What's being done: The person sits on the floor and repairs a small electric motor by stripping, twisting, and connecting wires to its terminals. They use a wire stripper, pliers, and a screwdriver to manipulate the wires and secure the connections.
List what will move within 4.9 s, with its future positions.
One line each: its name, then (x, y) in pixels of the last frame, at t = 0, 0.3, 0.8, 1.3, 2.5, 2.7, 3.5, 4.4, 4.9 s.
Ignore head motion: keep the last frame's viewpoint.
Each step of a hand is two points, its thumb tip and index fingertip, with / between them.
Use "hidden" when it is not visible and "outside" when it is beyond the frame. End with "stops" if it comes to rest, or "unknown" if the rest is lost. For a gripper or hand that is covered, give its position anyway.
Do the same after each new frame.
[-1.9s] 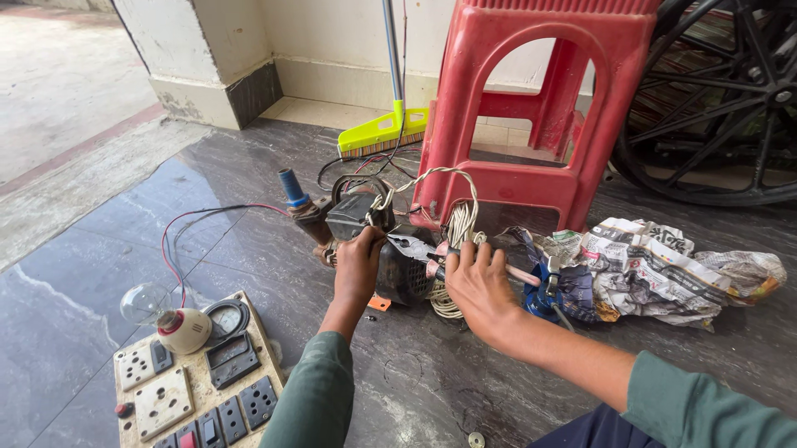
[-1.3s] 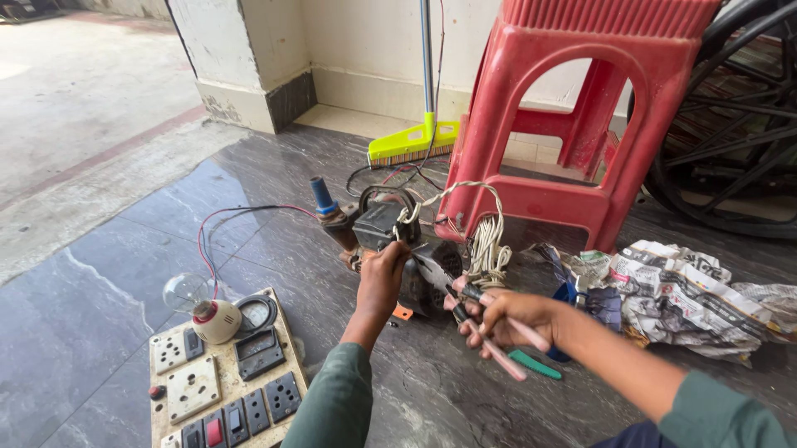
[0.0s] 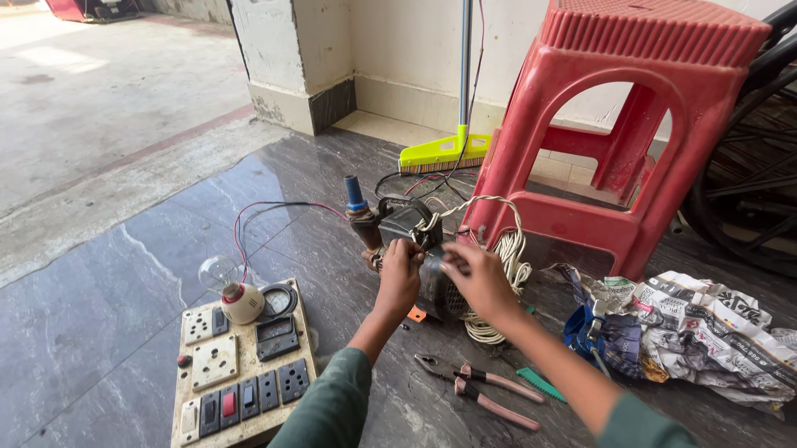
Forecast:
white twisted electrical wire: (508, 259) (507, 260) (505, 261) (506, 261) (505, 263) (506, 263) (514, 275) stops
left hand: (421, 250)/(416, 249) (417, 253)/(409, 249) (420, 241)/(415, 238) (418, 246)/(406, 231) (407, 245)/(407, 246) (411, 249)/(409, 248) (432, 248)/(428, 253) (713, 232)/(694, 210) outside
right hand: (442, 270)/(444, 254) (425, 258)/(425, 250) (431, 250)/(426, 249) (430, 252)/(422, 253) (424, 257)/(421, 265) (424, 259)/(421, 267) (457, 247)/(465, 240) (704, 309)/(716, 263) outside

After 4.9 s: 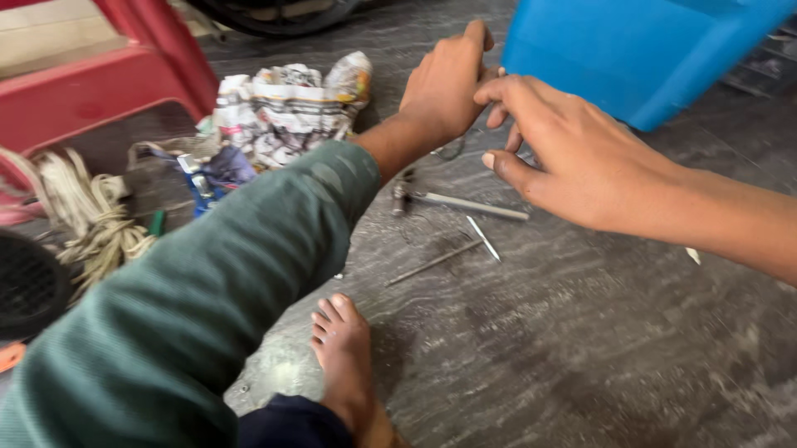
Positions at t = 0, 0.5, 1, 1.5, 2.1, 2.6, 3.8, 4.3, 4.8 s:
left hand: (501, 72)/(486, 42) (381, 103)/(374, 68) outside outside unknown
right hand: (494, 158)/(488, 103) (379, 141)/(378, 93) outside outside outside outside (194, 141)/(184, 131) (140, 219)/(130, 209) (135, 180)/(125, 157)

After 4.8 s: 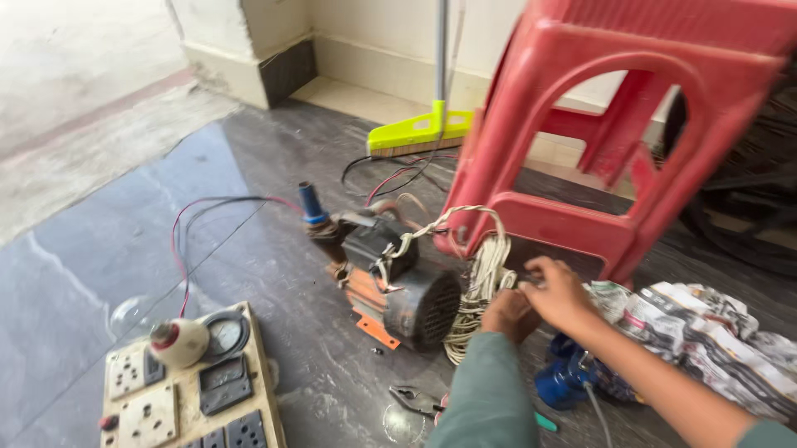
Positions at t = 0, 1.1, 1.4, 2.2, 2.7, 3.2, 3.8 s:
white twisted electrical wire: (483, 280) (487, 298) (483, 309) (480, 303) (483, 304) (481, 308) (482, 315)
left hand: (521, 316)/(519, 307) (365, 276)/(358, 272) (398, 276)/(383, 267) (405, 253)/(387, 239) (401, 261)/(384, 267) (401, 260)/(389, 265) (446, 377)/(444, 357)
right hand: (519, 283)/(528, 263) (384, 253)/(375, 243) (401, 259)/(397, 248) (412, 247)/(411, 241) (401, 247)/(398, 244) (400, 241)/(397, 240) (476, 307)/(475, 303)

